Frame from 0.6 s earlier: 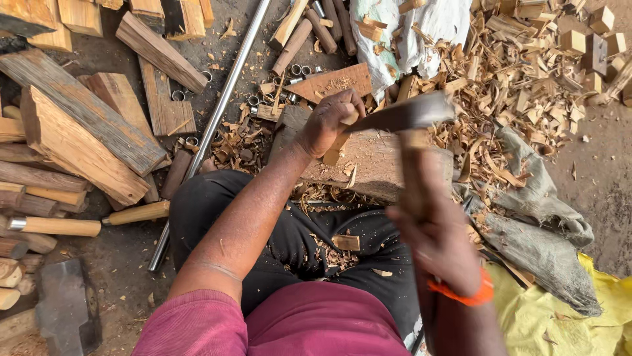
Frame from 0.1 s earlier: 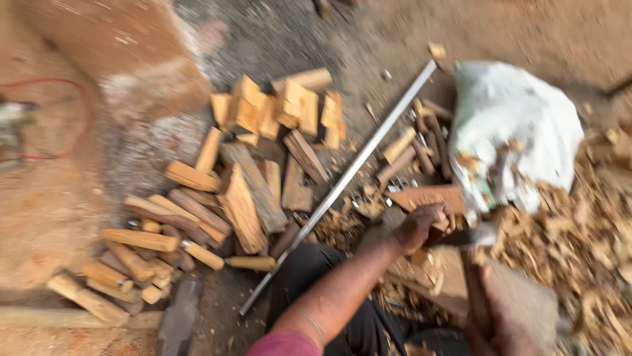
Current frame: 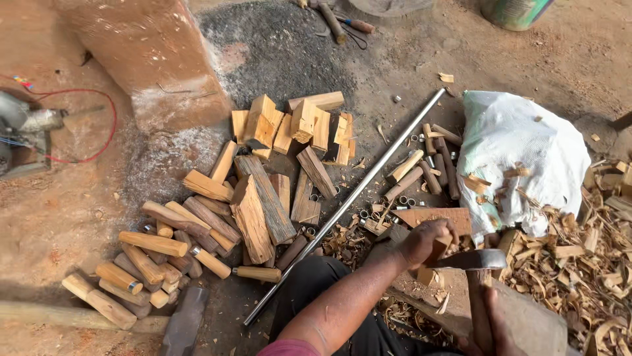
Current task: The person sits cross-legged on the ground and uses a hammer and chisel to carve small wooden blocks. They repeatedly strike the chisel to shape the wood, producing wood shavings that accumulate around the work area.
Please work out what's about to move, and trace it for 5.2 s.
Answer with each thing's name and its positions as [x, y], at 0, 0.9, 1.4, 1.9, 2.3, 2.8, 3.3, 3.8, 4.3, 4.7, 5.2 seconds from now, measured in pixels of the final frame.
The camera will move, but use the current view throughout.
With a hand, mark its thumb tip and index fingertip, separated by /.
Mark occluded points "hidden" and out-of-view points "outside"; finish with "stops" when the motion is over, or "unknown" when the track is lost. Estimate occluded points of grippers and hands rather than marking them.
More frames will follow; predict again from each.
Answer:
steel adze with wooden handle: [478, 277] [474, 288] [475, 290] [604, 328] [513, 290] [492, 296] [523, 294] [477, 304] [489, 312] [486, 310] [561, 327]
left hand: [445, 231]/[455, 239] [444, 230]/[452, 244] [444, 231]/[452, 244] [451, 239]/[456, 254] [448, 236]/[453, 248] [444, 235]/[451, 247] [449, 238]/[452, 249] [438, 224]/[449, 238] [452, 242]/[439, 215] [445, 226]/[450, 245] [444, 236]/[452, 246]
right hand: [466, 321]/[495, 284] [457, 347]/[490, 299] [458, 350]/[490, 300] outside outside/[528, 317] outside/[514, 317] outside/[545, 321] outside/[492, 319] outside/[507, 322] outside/[505, 322] outside/[581, 350]

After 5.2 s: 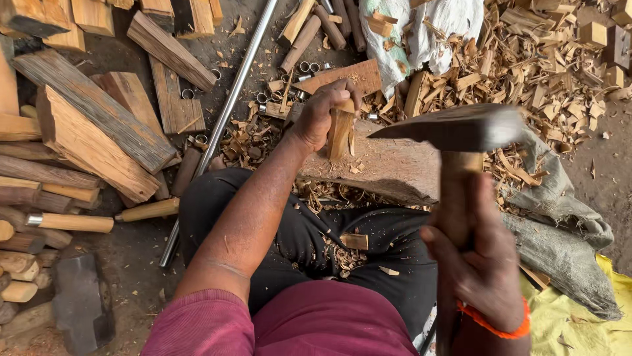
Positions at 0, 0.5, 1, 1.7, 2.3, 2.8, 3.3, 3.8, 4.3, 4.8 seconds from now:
steel adze with wooden handle: [461, 163] [500, 150] [477, 151] [527, 144] [394, 144] [376, 153] [371, 154] [360, 160] [393, 151] [374, 164]
left hand: [344, 95]/[355, 104] [349, 98]/[358, 109] [351, 102]/[361, 114] [350, 101]/[360, 109] [352, 100]/[361, 106] [347, 92]/[356, 100] [341, 86]/[355, 97] [340, 83]/[353, 94] [350, 87]/[354, 103] [343, 87]/[346, 100]
right hand: [426, 237]/[479, 181] [436, 227]/[499, 174] [430, 228]/[495, 163] [450, 216]/[539, 150] [384, 206]/[411, 135] [377, 213]/[389, 157] [376, 217]/[382, 164] [367, 218]/[376, 159] [390, 218]/[405, 161] [377, 224]/[382, 173]

